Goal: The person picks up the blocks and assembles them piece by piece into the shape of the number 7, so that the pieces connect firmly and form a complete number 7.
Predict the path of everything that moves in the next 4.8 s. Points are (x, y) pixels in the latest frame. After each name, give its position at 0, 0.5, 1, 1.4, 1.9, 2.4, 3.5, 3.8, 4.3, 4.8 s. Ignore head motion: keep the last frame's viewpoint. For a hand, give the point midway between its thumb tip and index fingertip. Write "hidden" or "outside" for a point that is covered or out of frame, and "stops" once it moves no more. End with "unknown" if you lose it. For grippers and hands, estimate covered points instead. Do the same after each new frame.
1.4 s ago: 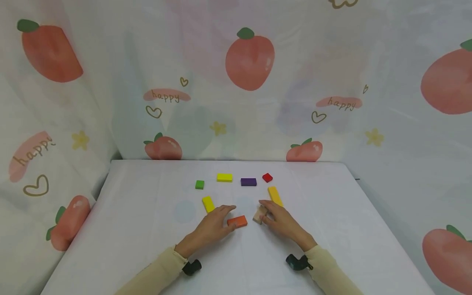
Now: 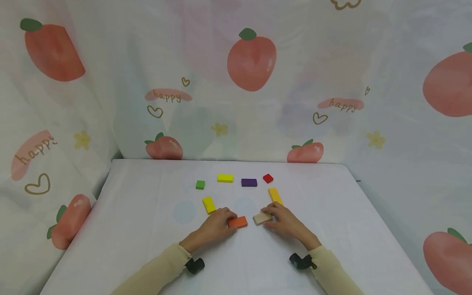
natural wood block: (263, 218) (262, 217) (259, 212) (255, 211) (252, 210) (250, 211) stops
right hand: (271, 217) (271, 216) (268, 212) (264, 210) (260, 209) (259, 209) (262, 207) stops

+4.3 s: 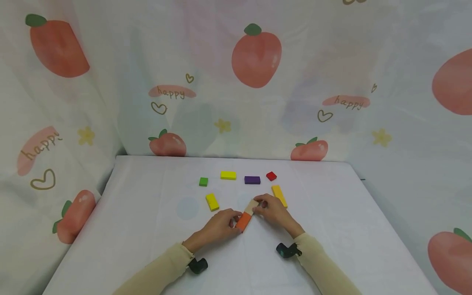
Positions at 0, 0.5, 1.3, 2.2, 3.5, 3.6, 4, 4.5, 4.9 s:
left hand: (250, 222) (251, 223) (253, 223) (252, 222) (256, 215) stops
right hand: (262, 204) (262, 203) (261, 202) (261, 203) (262, 203) (261, 203) (262, 203) (266, 198) (272, 195)

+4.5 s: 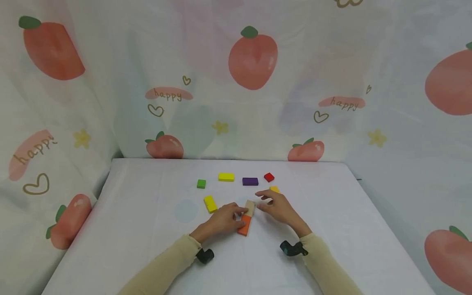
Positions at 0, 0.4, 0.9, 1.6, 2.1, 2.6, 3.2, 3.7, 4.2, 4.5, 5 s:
right hand: (264, 199) (271, 196) (274, 185) (268, 178) (262, 177) (260, 178) (261, 181) (262, 182) stops

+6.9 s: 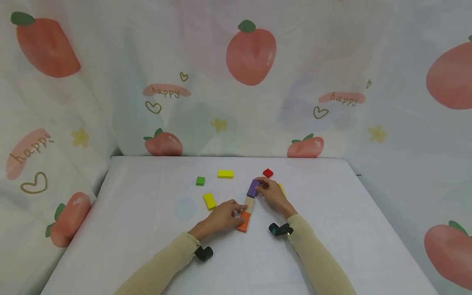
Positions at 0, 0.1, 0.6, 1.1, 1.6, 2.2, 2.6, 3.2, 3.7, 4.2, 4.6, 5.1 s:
right hand: (264, 184) (263, 184) (263, 186) (262, 187) (263, 187) (262, 188) (262, 191) (262, 191) (262, 191) (265, 188) (270, 183) (278, 183)

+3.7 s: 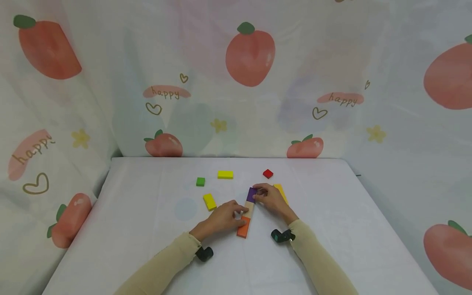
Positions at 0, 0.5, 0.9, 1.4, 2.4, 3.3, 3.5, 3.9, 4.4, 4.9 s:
right hand: (262, 191) (264, 189) (269, 183) (278, 183) (292, 189) (289, 192) (288, 192) (288, 192) (287, 190) (286, 186)

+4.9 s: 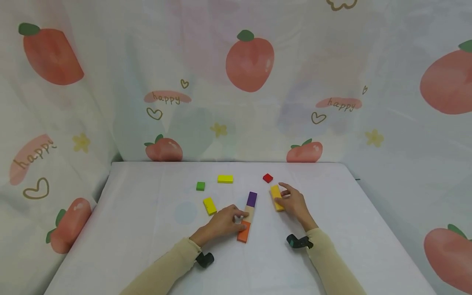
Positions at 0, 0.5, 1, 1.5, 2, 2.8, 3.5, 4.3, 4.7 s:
long golden-yellow block: (277, 198) (276, 194) (272, 188) (266, 185) (262, 183) (259, 181) stops
right hand: (285, 190) (285, 187) (282, 182) (278, 178) (274, 176) (271, 175) stops

